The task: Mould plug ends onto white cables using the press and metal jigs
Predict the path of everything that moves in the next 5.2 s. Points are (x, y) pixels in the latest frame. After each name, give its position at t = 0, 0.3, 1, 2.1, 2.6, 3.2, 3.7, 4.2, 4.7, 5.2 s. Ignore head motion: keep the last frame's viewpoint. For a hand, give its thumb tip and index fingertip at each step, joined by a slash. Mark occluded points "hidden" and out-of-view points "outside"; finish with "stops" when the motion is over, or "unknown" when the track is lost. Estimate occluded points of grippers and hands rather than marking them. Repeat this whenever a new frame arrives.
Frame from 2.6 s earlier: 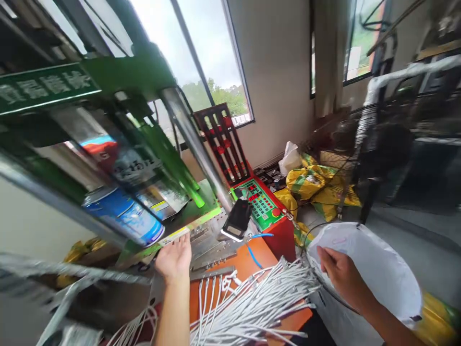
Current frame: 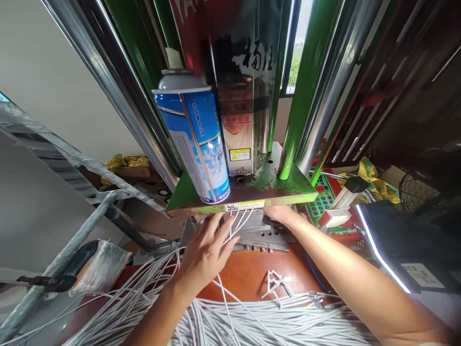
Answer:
bunch of four white cables: (236, 224) (232, 232) (244, 235) (238, 236) (235, 236) (241, 238) (240, 238) (239, 238) stops
left hand: (232, 242)/(235, 223) (191, 283)/(191, 263) (225, 263)/(225, 272) (226, 234)/(228, 234) (223, 241)/(223, 247) (237, 246)/(238, 260) (236, 243)/(239, 253) (233, 238)/(233, 252) (226, 231)/(228, 241) (224, 230)/(226, 240)

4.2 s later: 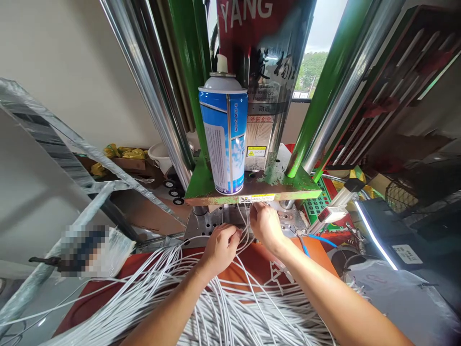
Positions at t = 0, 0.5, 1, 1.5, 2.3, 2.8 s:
left hand: (238, 230)/(238, 243) (233, 223)/(234, 232) (232, 221)/(233, 231) (231, 221)/(233, 230) (231, 221)/(233, 229) (244, 220)/(252, 207)
right hand: (254, 207)/(251, 209) (254, 209)/(250, 210) (255, 209)/(251, 215) (254, 209)/(249, 212) (254, 208)/(251, 212) (253, 217)/(245, 203)

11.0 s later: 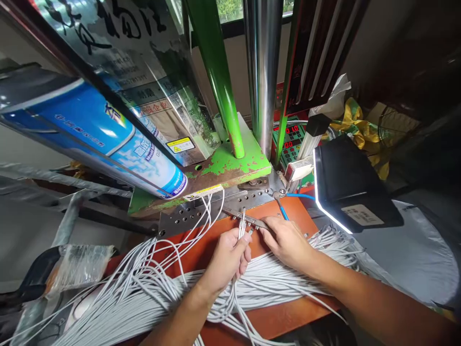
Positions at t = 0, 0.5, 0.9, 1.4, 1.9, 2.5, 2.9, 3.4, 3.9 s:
bunch of four white cables: (240, 245) (241, 249) (233, 253) (236, 249) (234, 253) stops
left hand: (254, 233)/(251, 242) (258, 234)/(253, 243) (244, 236)/(238, 243) (254, 225)/(249, 235) (254, 227)/(247, 237) (240, 231)/(236, 236) (242, 230)/(239, 235) (228, 219)/(226, 230) (236, 221)/(233, 233)

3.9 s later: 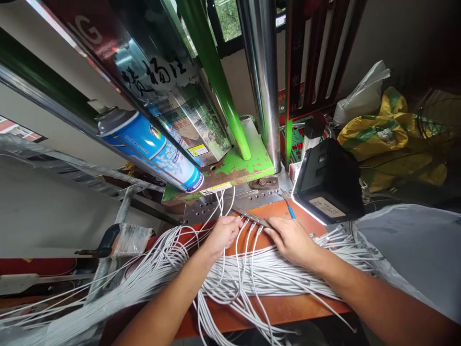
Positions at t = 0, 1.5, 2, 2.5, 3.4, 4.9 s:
metal jig bar: (254, 219) (226, 244) stops
bunch of four white cables: (224, 202) (219, 197) (219, 193) (214, 196) (213, 248) (229, 235)
left hand: (245, 216)/(242, 227) (224, 179)/(231, 184) (224, 177)/(229, 181) (222, 177)/(228, 187) (208, 259)/(221, 261) (233, 242)/(238, 257)
right hand: (266, 227)/(270, 235) (236, 169)/(238, 163) (229, 162)/(230, 155) (233, 162)/(237, 157) (245, 235)/(247, 235) (240, 215)/(235, 208)

